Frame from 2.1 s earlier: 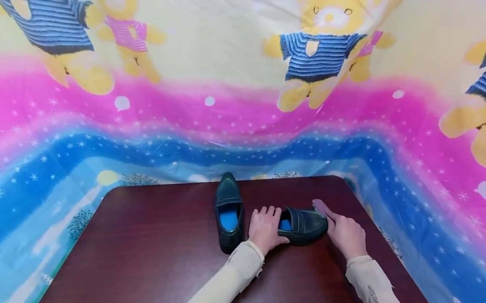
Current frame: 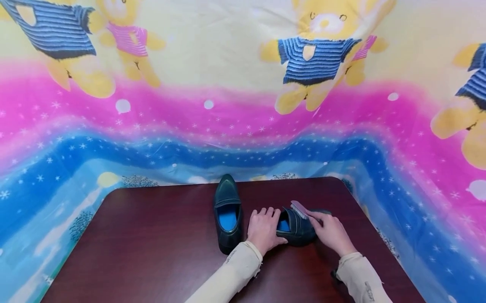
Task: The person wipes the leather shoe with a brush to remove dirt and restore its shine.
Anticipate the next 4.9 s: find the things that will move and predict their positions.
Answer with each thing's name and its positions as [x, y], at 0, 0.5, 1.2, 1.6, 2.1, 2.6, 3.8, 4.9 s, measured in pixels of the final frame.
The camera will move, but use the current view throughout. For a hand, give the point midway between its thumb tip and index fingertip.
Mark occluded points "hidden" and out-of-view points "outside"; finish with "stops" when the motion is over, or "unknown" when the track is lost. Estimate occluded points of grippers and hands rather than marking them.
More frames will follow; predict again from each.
dark green leather loafer: [294, 227] [294, 227] [294, 228] [294, 227] [294, 226] [295, 227] [291, 233] [292, 237]
pink shoe brush: [307, 215] [319, 216] [306, 212] [317, 215] [332, 217] [332, 214] [320, 207] [325, 208]
left hand: [285, 227] [285, 227] [285, 227] [285, 227] [285, 227] [281, 228] [281, 243] [268, 240]
right hand: [311, 217] [322, 220] [311, 215] [320, 218] [337, 219] [336, 215] [326, 210] [332, 209]

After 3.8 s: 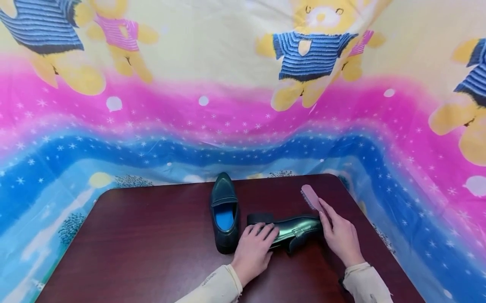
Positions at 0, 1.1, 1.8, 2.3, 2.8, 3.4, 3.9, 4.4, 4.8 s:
dark green leather loafer: [289, 231] [289, 236] [285, 231] [289, 219] [288, 219] [286, 221] [289, 220] [289, 218] [286, 221]
pink shoe brush: [317, 205] [322, 206] [318, 205] [279, 230] [276, 229] [302, 219] [281, 229] [284, 227] [305, 216]
left hand: [278, 242] [264, 240] [269, 226] [266, 218] [264, 217] stops
right hand: [323, 208] [329, 206] [324, 206] [286, 234] [282, 236] [306, 224] [287, 234] [290, 233] [309, 222]

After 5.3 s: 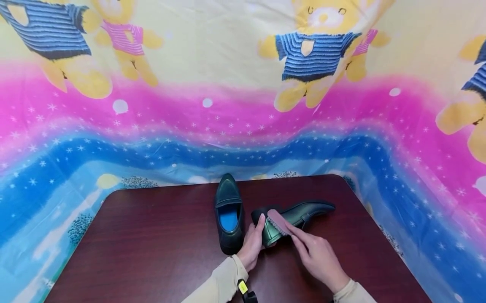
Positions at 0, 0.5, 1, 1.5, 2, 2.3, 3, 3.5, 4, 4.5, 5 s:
pink shoe brush: [285, 228] [292, 225] [307, 217] [282, 229] [303, 217] [304, 217] [306, 215] [307, 215] [330, 211] [331, 211] [296, 218]
right hand: [292, 231] [297, 231] [311, 222] [287, 233] [306, 223] [309, 221] [312, 219] [312, 219] [334, 215] [335, 214] [303, 224]

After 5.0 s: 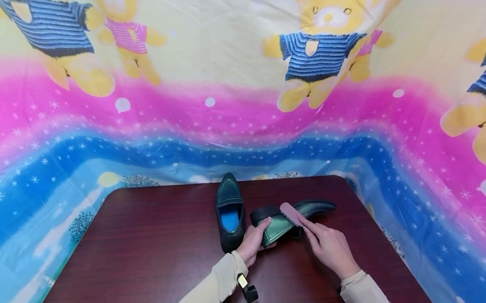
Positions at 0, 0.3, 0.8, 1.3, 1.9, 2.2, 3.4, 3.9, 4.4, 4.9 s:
pink shoe brush: [298, 219] [299, 219] [309, 215] [320, 212] [332, 213] [322, 212] [315, 213] [331, 213] [301, 221] [311, 214]
right hand: [305, 225] [305, 225] [315, 220] [325, 218] [337, 217] [327, 217] [321, 218] [337, 217] [309, 227] [316, 221]

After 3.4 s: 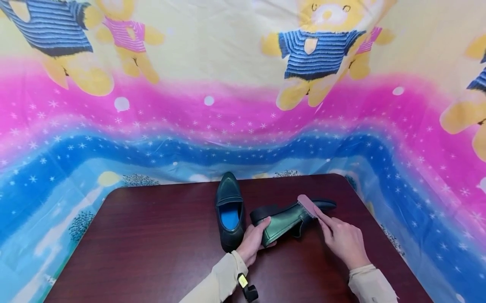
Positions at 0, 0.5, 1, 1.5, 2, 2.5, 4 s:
pink shoe brush: [314, 211] [331, 212] [300, 219] [311, 213] [326, 210] [329, 209] [340, 208]
right hand: [320, 217] [336, 216] [309, 225] [316, 220] [331, 216] [334, 213] [344, 210]

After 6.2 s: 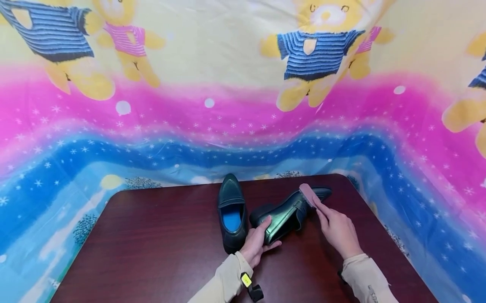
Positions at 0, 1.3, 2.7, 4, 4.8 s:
pink shoe brush: [314, 202] [314, 203] [347, 214] [352, 223] [352, 223]
left hand: [273, 220] [274, 220] [273, 221] [275, 226] [282, 237]
right hand: [319, 205] [318, 208] [351, 214] [305, 224] [312, 209]

